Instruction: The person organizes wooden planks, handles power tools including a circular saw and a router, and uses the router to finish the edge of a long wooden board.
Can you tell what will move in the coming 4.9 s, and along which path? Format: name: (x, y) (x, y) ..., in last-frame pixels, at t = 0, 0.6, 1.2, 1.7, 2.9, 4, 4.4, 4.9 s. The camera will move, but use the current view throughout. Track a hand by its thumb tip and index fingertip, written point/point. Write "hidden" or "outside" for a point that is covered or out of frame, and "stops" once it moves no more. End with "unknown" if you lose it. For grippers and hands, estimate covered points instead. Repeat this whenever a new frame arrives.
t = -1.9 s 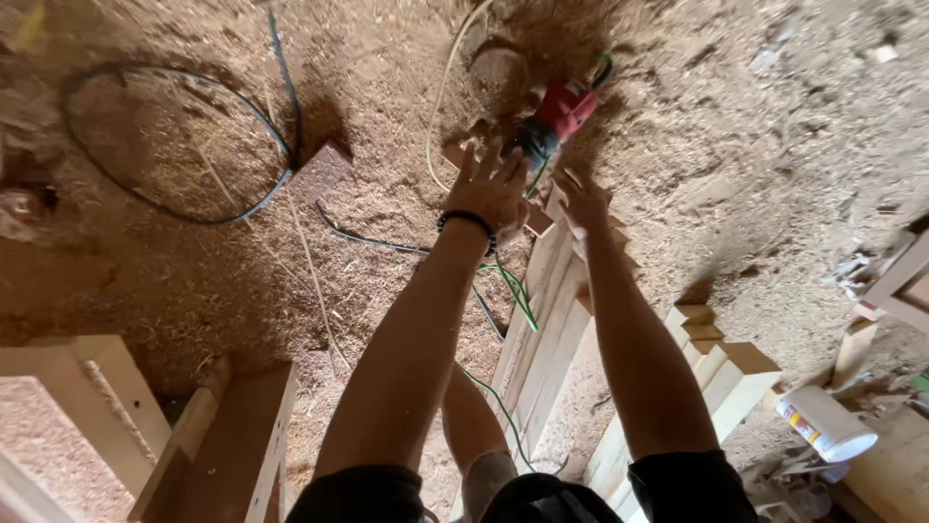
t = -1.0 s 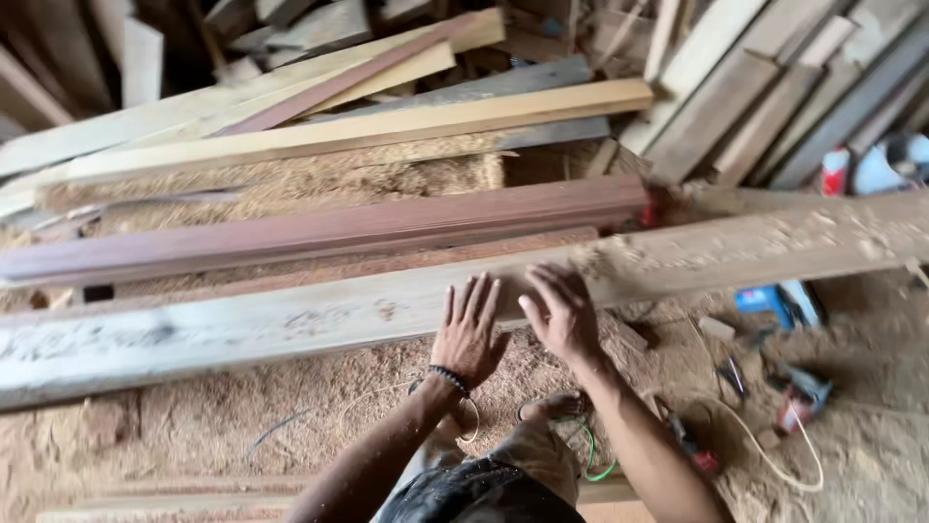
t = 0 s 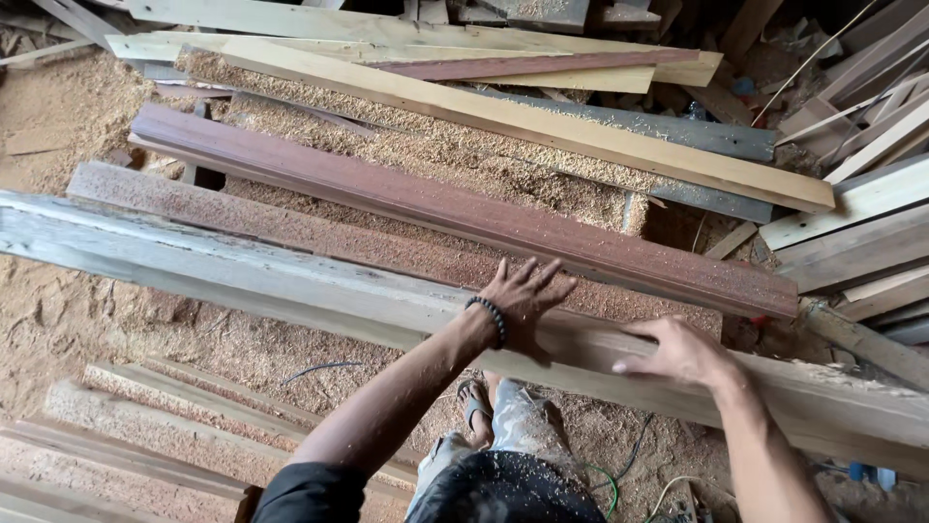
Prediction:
pale wooden plank with a knot: (573, 341) (581, 351) (505, 291) (426, 259) (446, 216) (443, 224) (440, 227) (446, 188)
left hand: (547, 379)/(580, 290) (526, 344)/(554, 318) (422, 271)/(450, 259) (367, 246)/(383, 231) (408, 206)/(416, 191) (401, 222)/(421, 200) (406, 216)/(422, 196) (403, 178)/(425, 151)
right hand: (623, 376)/(628, 337) (685, 384)/(648, 337) (589, 323)/(578, 286) (489, 279)/(489, 254) (482, 231)/(489, 211) (469, 242)/(470, 203) (466, 244)/(461, 211) (475, 210)/(462, 160)

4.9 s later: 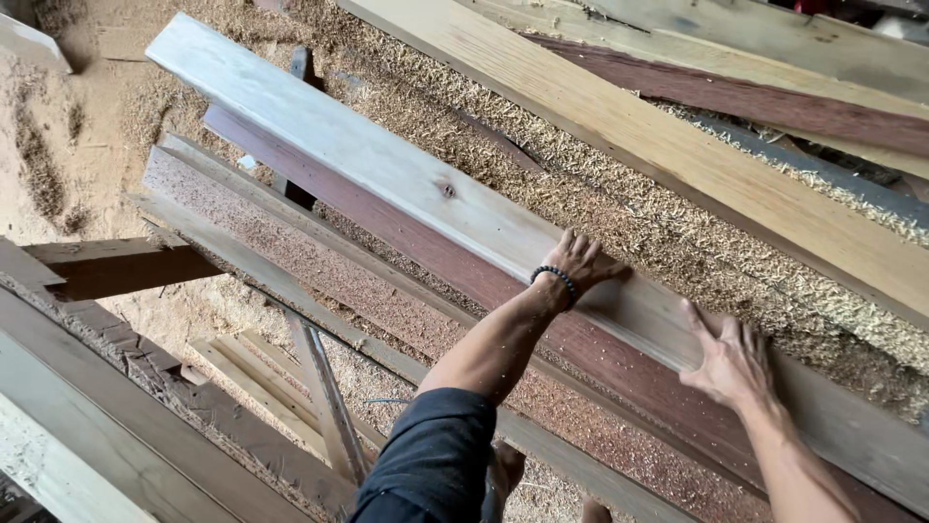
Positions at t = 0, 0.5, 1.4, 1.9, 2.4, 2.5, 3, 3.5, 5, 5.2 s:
pale wooden plank with a knot: (636, 308) (632, 275) (615, 279) (592, 262) stops
reddish-purple wooden plank: (588, 346) (588, 346) (588, 346) (536, 313) (544, 313) (542, 312) (528, 296) (504, 289) (494, 294) (506, 293)
left hand: (575, 300)/(629, 269) (586, 262)/(625, 238) (587, 283)/(586, 254) (507, 305)/(477, 272) (510, 305)/(479, 269) (510, 303)/(480, 267) (459, 284)/(431, 258) (471, 229)/(468, 225) (485, 246)/(464, 234) (488, 241)/(472, 242)
right hand: (678, 386)/(691, 306) (669, 343)/(680, 264) (647, 324)/(670, 289) (572, 337)/(601, 319) (570, 342)/(602, 318) (570, 341)/(601, 316) (562, 324)/(596, 301) (516, 265)/(536, 273) (547, 261)/(517, 249) (526, 278)/(537, 287)

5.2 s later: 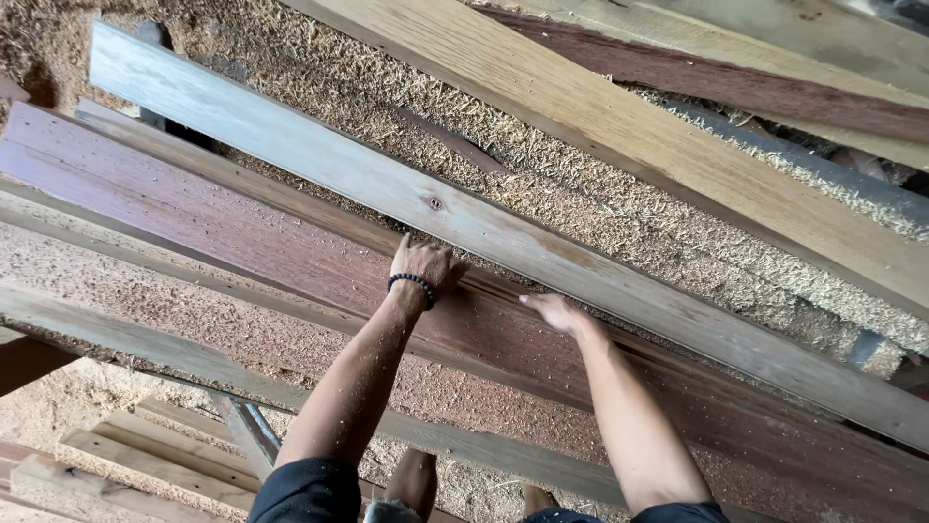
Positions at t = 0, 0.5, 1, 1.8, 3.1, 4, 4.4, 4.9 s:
reddish-purple wooden plank: (493, 323) (533, 314) (842, 465) stops
left hand: (473, 273)/(449, 273) (529, 425)/(523, 377) outside outside outside outside outside outside
right hand: (517, 305)/(523, 307) (589, 438)/(609, 404) outside outside outside outside outside outside

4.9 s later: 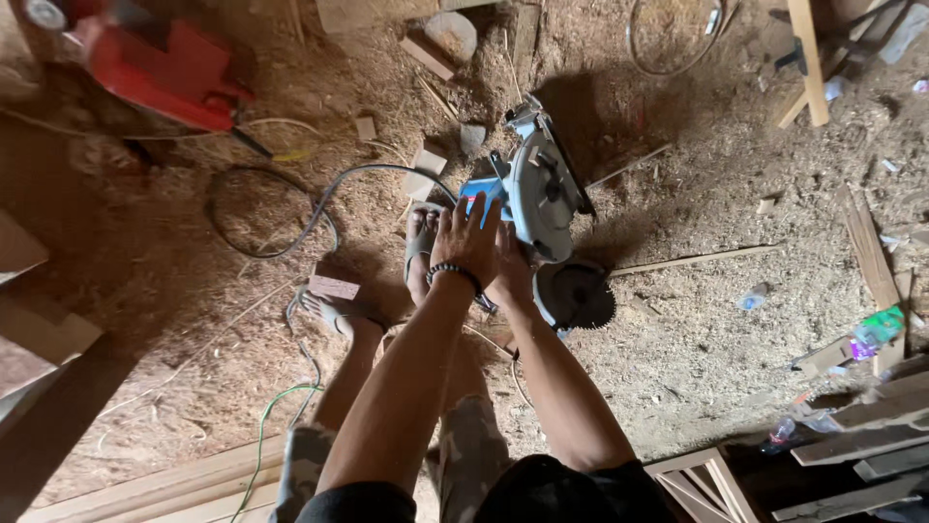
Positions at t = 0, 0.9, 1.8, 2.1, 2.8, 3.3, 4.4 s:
blue circular saw: (520, 196) (534, 430) hidden hidden hidden hidden hidden
left hand: (503, 236)/(505, 196) outside/(465, 474) unknown
right hand: (476, 264)/(498, 224) outside unknown

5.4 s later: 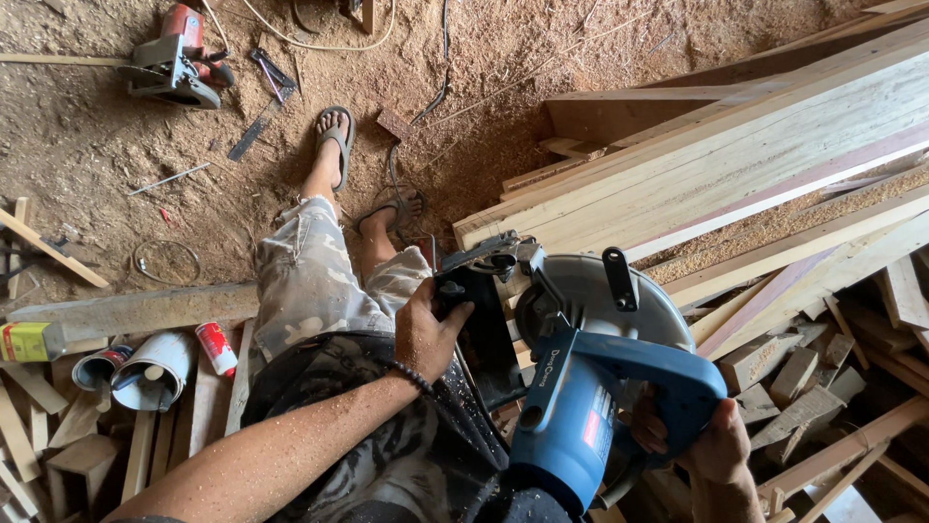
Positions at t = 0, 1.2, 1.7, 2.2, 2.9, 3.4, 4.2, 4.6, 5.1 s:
blue circular saw: (588, 370) (587, 362) (587, 356) (588, 351) (588, 342) (587, 334) (586, 329) (588, 326) (576, 331)
left hand: (471, 312)/(457, 295) (469, 306)/(455, 287) (468, 302)/(453, 283) (467, 297)/(450, 274) (464, 292)/(448, 271) (462, 286)/(444, 262) (456, 284)/(448, 254) stops
right hand: (733, 413)/(644, 409) (733, 402)/(645, 395) (736, 397)/(648, 389) (740, 389)/(648, 385) (743, 379)/(649, 375) (746, 373)/(650, 372) (745, 368)/(650, 367) (748, 365)/(647, 359) (742, 371)/(634, 344)

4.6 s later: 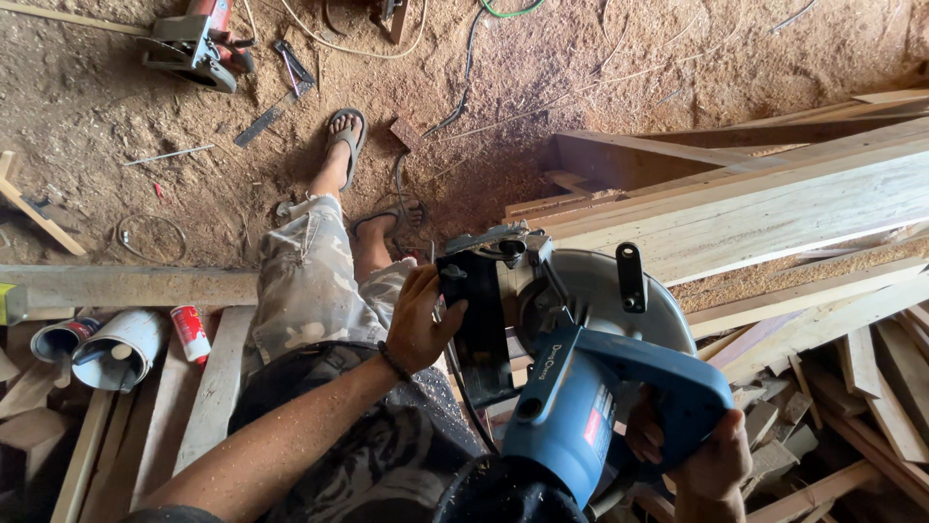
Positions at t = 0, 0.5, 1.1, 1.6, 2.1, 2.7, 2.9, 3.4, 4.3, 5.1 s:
blue circular saw: (588, 366) (576, 370) (588, 368) (590, 356) (589, 350) (590, 337) (590, 333) (591, 322) (591, 281) (608, 264)
left hand: (465, 308)/(464, 288) (462, 309)/(460, 281) (467, 306)/(465, 280) (469, 300)/(467, 279) (464, 293)/(467, 280) (462, 280)/(461, 279) (461, 277)/(459, 279) (456, 267)/(450, 283) (450, 228)/(431, 265) (454, 206)/(442, 259)
right hand: (738, 425)/(639, 405) (734, 432)/(631, 390) (741, 433)/(642, 420) (749, 421)/(654, 408) (753, 415)/(655, 400) (757, 402)/(655, 390) (760, 397)/(656, 384) (764, 385)/(657, 374) (789, 342)/(663, 353) (726, 362)/(673, 339)

